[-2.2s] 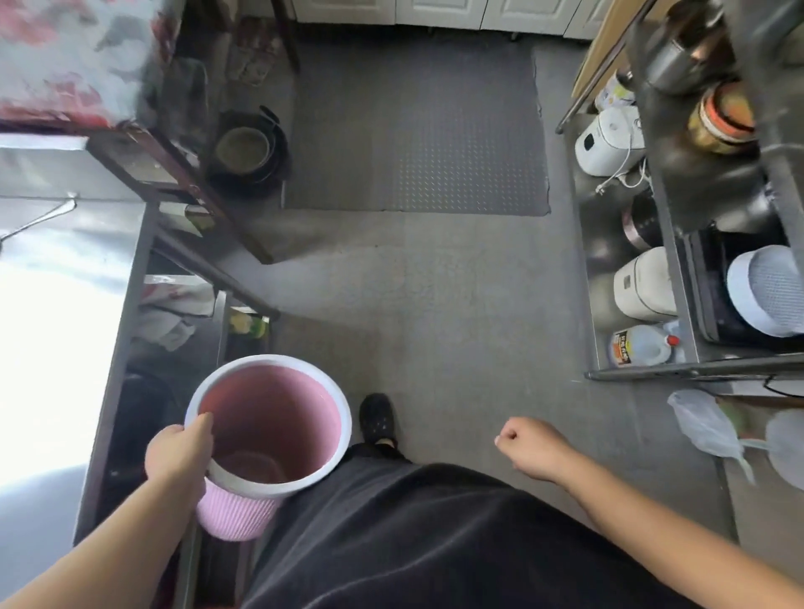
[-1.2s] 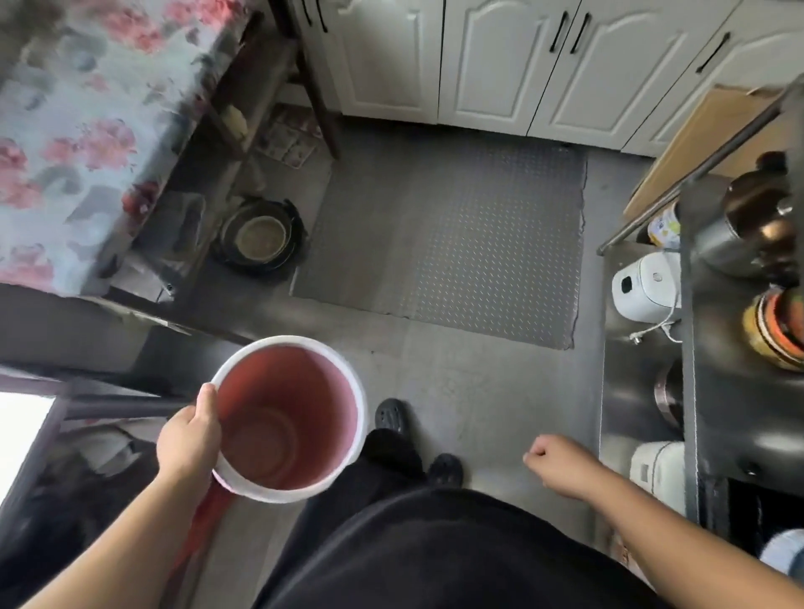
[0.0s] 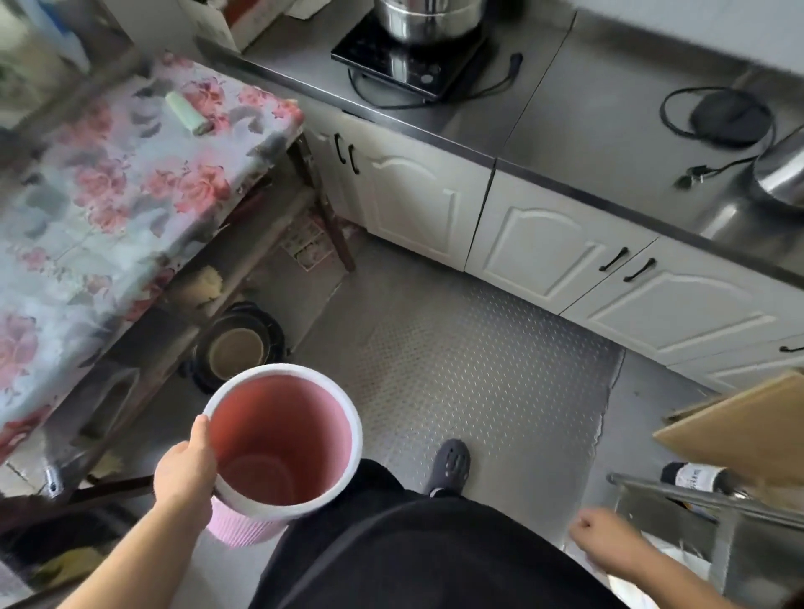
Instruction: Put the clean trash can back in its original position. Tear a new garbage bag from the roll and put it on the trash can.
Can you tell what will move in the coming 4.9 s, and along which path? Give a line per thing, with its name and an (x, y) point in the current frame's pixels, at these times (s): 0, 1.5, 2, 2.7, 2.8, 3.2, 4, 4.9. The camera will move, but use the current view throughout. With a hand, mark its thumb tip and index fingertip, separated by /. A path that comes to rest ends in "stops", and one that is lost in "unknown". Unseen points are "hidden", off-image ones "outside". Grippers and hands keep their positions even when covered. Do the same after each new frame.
pink trash can with white rim: (276, 450) (365, 270) (373, 280) stops
left hand: (203, 419)/(219, 454) (336, 278)/(342, 286) (336, 289)/(346, 302) (353, 318)/(352, 324) (352, 316)/(352, 323) (320, 294)/(321, 305) (241, 278)/(239, 286) (197, 115)/(192, 124)
right hand: (577, 534)/(591, 544) (412, 327)/(417, 330) (406, 320)/(410, 320) (406, 303)/(408, 298) (404, 292)/(408, 288) (407, 252)/(414, 249) (404, 249)/(410, 249) (292, 178)/(301, 181)

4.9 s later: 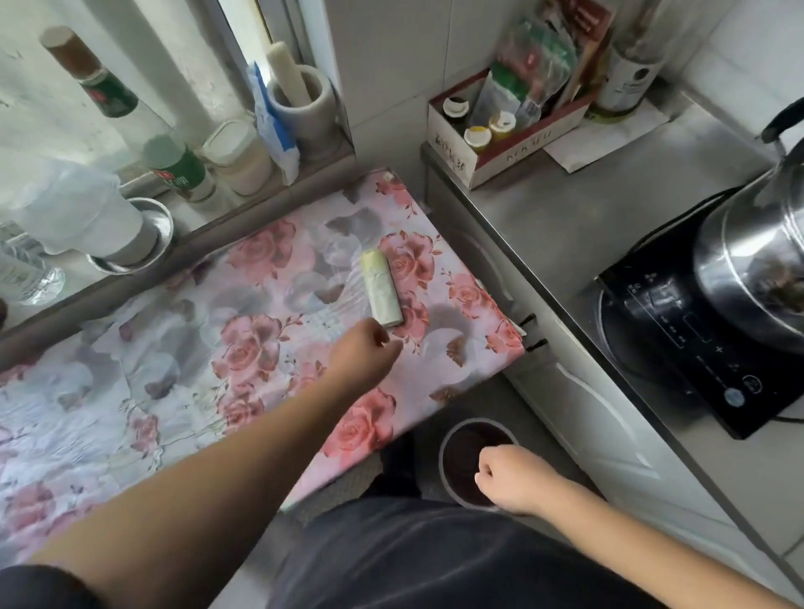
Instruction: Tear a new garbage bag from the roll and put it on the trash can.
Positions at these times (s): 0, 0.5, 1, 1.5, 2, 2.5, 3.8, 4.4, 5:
roll of yellow-green garbage bags: (381, 288) (378, 273) (381, 330) (428, 367) (422, 378) (413, 389) (400, 381) (390, 381) (374, 391)
yellow-green printed garbage bag: hidden hidden hidden hidden hidden (455, 375) (481, 381) (485, 376) (481, 383)
left hand: (398, 341)/(385, 343) (400, 295)/(365, 273) (394, 336)/(396, 327) (449, 363)/(446, 348) (448, 382)/(441, 359) (441, 359)/(447, 362) (425, 372)/(428, 357) (404, 358)/(419, 358) (399, 367)/(391, 356)
right hand: (480, 473)/(490, 485) (478, 466)/(487, 480) (443, 404)/(451, 423) (418, 329)/(402, 342) (438, 330)/(419, 349) (470, 333)/(451, 342) (510, 339)/(516, 342) (536, 325)/(540, 326) (542, 328)/(545, 325)

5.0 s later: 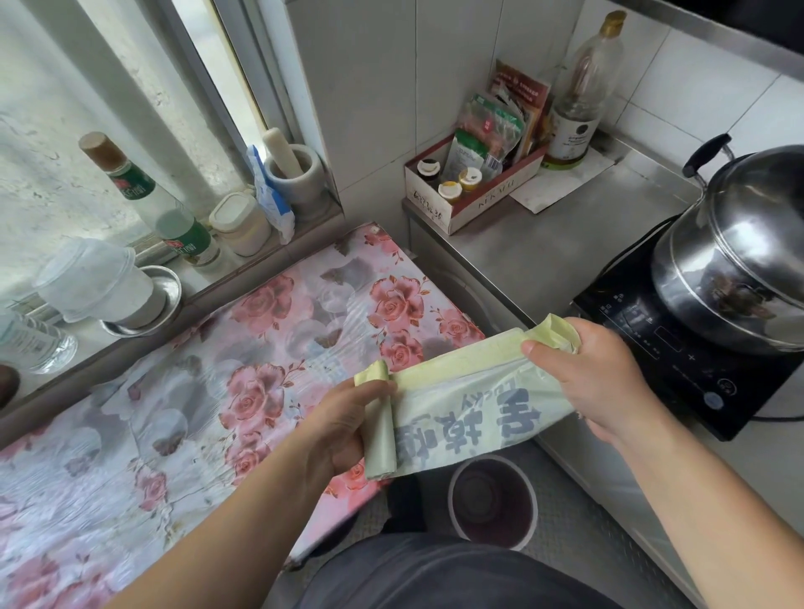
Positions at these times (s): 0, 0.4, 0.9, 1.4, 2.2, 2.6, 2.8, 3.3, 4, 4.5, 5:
roll of yellow-green garbage bags: (378, 421) (369, 416) (343, 396) (335, 395) (319, 379) (310, 370) (315, 357) (352, 312) (355, 280) (350, 315) (350, 315)
yellow-green printed garbage bag: (475, 402) (477, 389) (473, 382) (475, 372) (466, 375) (477, 375) (493, 374) (493, 408) (489, 400) (552, 439) (564, 469)
left hand: (400, 396)/(391, 388) (402, 396)/(393, 391) (359, 373)/(361, 362) (351, 356)/(365, 369) (329, 357)/(332, 356) (312, 343)/(311, 342) (317, 338)/(317, 334) (354, 298)/(358, 288) (397, 294)/(374, 274) (562, 412)/(546, 428) (567, 439)/(549, 472)
right hand: (522, 345)/(522, 340) (521, 329)/(526, 329) (539, 330)/(546, 336) (554, 315)/(560, 318) (544, 340)/(543, 342) (571, 339)/(571, 339) (594, 342)/(592, 336) (567, 393)/(566, 399) (567, 382)/(569, 386) (605, 382)/(634, 388) (614, 407)/(617, 387)

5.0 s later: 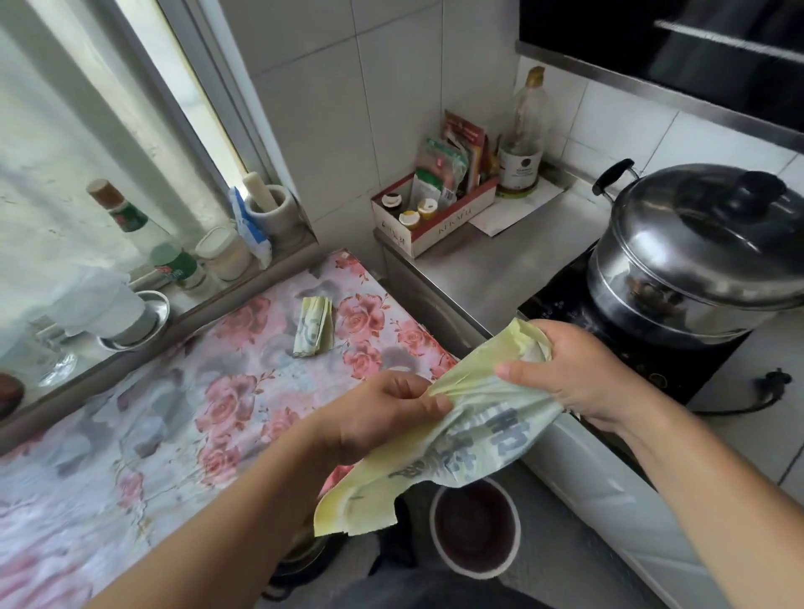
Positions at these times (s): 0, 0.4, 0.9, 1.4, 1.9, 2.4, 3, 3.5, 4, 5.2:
yellow-green printed garbage bag: (452, 427) (479, 442) (474, 443) (471, 455) (469, 414) (470, 426) (420, 448) (411, 411) (423, 379) (375, 418)
left hand: (452, 400)/(437, 428) (481, 422)/(479, 435) (462, 398)/(487, 397) (445, 389)/(480, 387) (415, 387)/(443, 391) (400, 377)/(433, 380) (385, 378)/(388, 413) (353, 352)/(363, 378) (353, 326)/(374, 330) (309, 294)/(330, 307)
right hand: (497, 375)/(500, 359) (529, 336)/(531, 334) (476, 446)/(501, 441) (503, 387)/(460, 395) (504, 383)/(484, 375) (511, 354)/(455, 356) (443, 382)/(401, 387) (460, 406)/(475, 397) (518, 350)/(421, 356) (498, 416)/(464, 441)

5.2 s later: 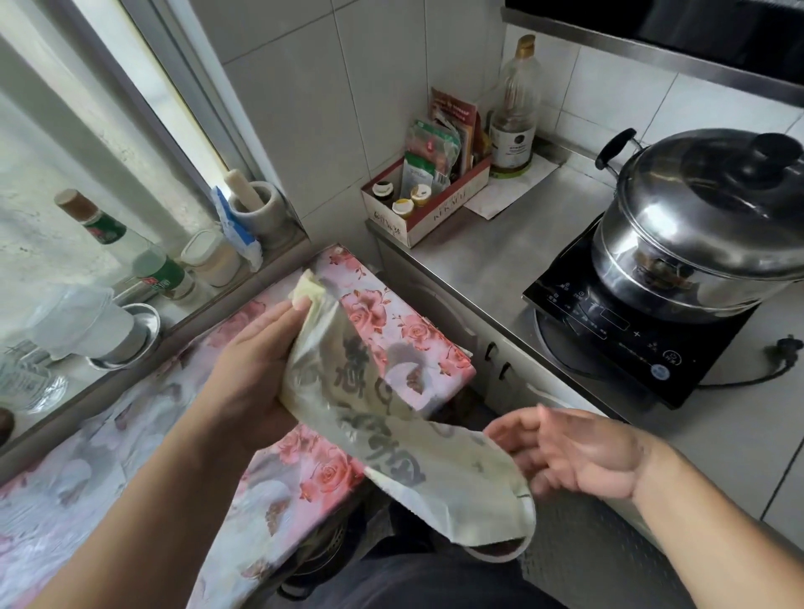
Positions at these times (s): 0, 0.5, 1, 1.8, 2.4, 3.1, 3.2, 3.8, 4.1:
yellow-green printed garbage bag: (396, 433) (396, 424) (395, 414) (409, 396) (417, 365) (401, 411) (401, 422) (375, 401) (360, 388)

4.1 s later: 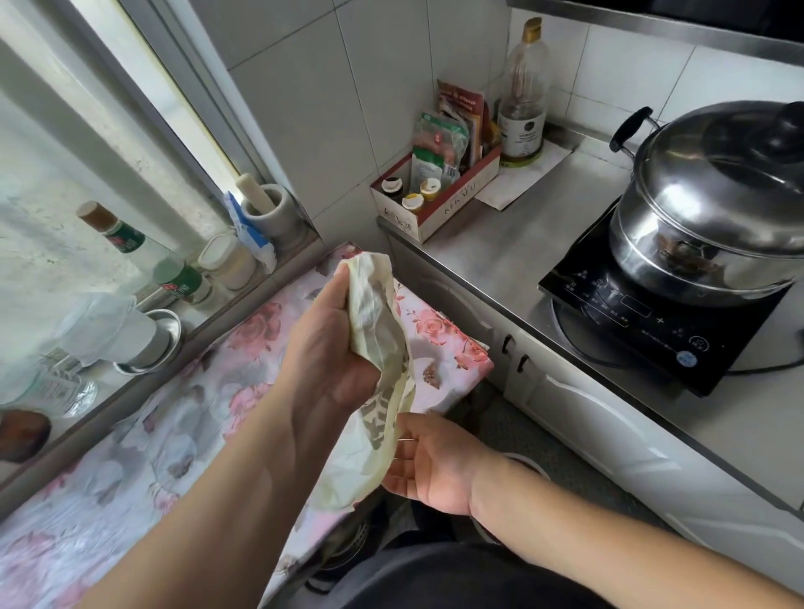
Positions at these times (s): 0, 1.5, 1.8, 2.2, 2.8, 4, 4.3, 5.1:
yellow-green printed garbage bag: (377, 383) (397, 437) (371, 448) (352, 437) (460, 428) (564, 549) (551, 522) (579, 490)
left hand: (358, 265)/(399, 270) (311, 305)/(340, 315) (354, 328)/(380, 343) (317, 334)/(353, 350) (384, 376)/(399, 397) (602, 512)/(595, 517) (502, 442)/(514, 457) (547, 469)/(529, 474)
right hand: (385, 426)/(375, 436) (535, 405)/(494, 460) (403, 372)/(401, 407) (359, 355)/(362, 388) (584, 388)/(581, 414) (576, 487)/(572, 498) (622, 489)/(646, 502) (687, 430)/(635, 440)

